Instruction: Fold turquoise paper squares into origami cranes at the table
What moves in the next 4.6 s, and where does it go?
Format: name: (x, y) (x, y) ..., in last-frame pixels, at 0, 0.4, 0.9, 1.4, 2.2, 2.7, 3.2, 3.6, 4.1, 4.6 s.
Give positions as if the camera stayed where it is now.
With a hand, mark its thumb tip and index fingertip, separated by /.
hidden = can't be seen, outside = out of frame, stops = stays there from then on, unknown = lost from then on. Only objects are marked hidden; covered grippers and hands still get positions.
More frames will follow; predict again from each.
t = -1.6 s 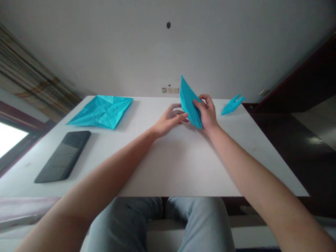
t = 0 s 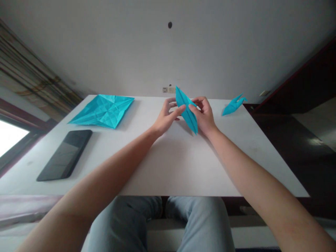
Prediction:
turquoise creased origami paper: (187, 111) (182, 108) (182, 109) (182, 110) (183, 103) (184, 97) (183, 104) (183, 106) stops
left hand: (186, 106)/(177, 102) (181, 106)/(176, 104) (181, 109)/(178, 107) (181, 105)/(179, 106) (180, 108)/(177, 107) (183, 110)/(180, 107) (179, 107)/(177, 100) (180, 103)/(174, 102) (186, 109)/(179, 111) (182, 108)/(177, 109)
right hand: (187, 104)/(193, 103) (185, 107)/(188, 104) (186, 108)/(187, 106) (185, 108)/(187, 104) (184, 108)/(186, 105) (191, 103)/(186, 101) (184, 108)/(188, 97) (184, 107)/(187, 104) (183, 111)/(184, 107) (185, 114)/(184, 106)

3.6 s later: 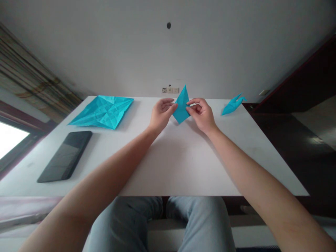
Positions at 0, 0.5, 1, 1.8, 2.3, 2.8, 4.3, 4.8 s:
left hand: (180, 103)/(173, 102) (186, 109)/(178, 111) (181, 108)/(176, 110) (185, 113)/(177, 112) (183, 114)/(178, 111) (184, 112)/(177, 110) (174, 98)/(172, 108) (178, 102)/(174, 105)
right hand: (184, 107)/(187, 104) (183, 111)/(184, 107) (184, 114)/(184, 106) (181, 114)/(186, 111) (181, 113)/(189, 112) (180, 116)/(185, 111) (185, 111)/(188, 96) (181, 115)/(186, 100)

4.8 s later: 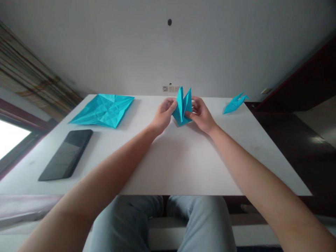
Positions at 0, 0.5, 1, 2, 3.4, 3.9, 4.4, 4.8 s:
turquoise creased origami paper: (183, 109) (185, 110) (184, 110) (174, 101) (180, 100) (179, 97) (178, 98) (177, 96)
left hand: (179, 100)/(175, 104) (189, 113)/(181, 110) (183, 110)/(180, 108) (163, 94)/(161, 94) (185, 114)/(163, 91) (169, 96)/(161, 95) unknown
right hand: (182, 114)/(187, 98) (184, 112)/(188, 108) (184, 109)/(189, 109) (185, 112)/(185, 106) (189, 102)/(194, 108) (187, 105)/(191, 107) (189, 103)/(193, 104) (195, 101)/(199, 98)

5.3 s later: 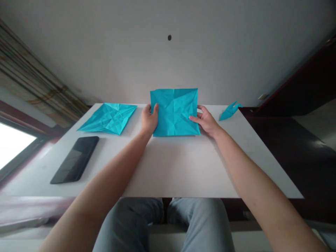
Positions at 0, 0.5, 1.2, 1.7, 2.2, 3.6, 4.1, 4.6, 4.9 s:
turquoise creased origami paper: (175, 112) (164, 138) (161, 156) (159, 158) (166, 157) (141, 154) (106, 115) (111, 117) (111, 117)
left hand: (158, 104)/(156, 111) (148, 125)/(143, 114) (170, 156)/(163, 137) (165, 159)/(149, 136) (164, 161)/(145, 136) (131, 143)/(128, 151) (102, 108)/(97, 112) (118, 114)/(113, 104) (136, 126)/(133, 110)
right hand: (189, 117)/(193, 107) (181, 140)/(175, 130) (166, 158)/(169, 144) (170, 150)/(175, 135) (172, 141)/(180, 125) (179, 135)/(188, 123) (178, 139)/(185, 127) stops

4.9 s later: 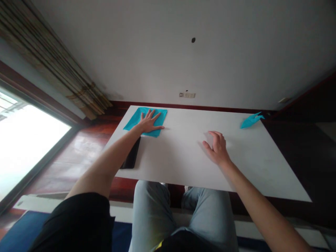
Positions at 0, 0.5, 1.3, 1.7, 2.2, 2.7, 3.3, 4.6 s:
small turquoise paper crane: (251, 121) (251, 121) (211, 124) (205, 123) (205, 125) (203, 124) (202, 125) (202, 129)
left hand: (163, 126)/(160, 112) (162, 118)/(157, 113) (209, 129)/(206, 124) (209, 125)/(199, 127) (209, 128)/(202, 129) (209, 130)/(200, 130) (206, 130)/(197, 124) (202, 120)/(195, 121)
right hand: (204, 142)/(207, 132) (252, 126)/(266, 120) (215, 124)/(214, 126) (207, 130)/(208, 121) (208, 127)/(210, 126) (202, 136)/(205, 130) (203, 131)/(205, 128) unknown

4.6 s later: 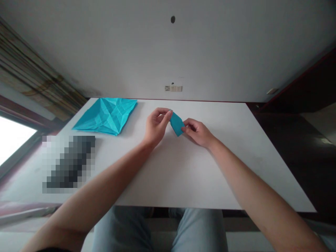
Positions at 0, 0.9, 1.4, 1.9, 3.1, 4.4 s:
small turquoise paper crane: (177, 124) (180, 120) (184, 120) (180, 123) (179, 122) (183, 118)
left hand: (174, 111)/(170, 113) (183, 121)/(174, 120) (182, 122)/(181, 113) (181, 119)/(177, 114) (184, 119)/(175, 118) (178, 115)/(175, 118)

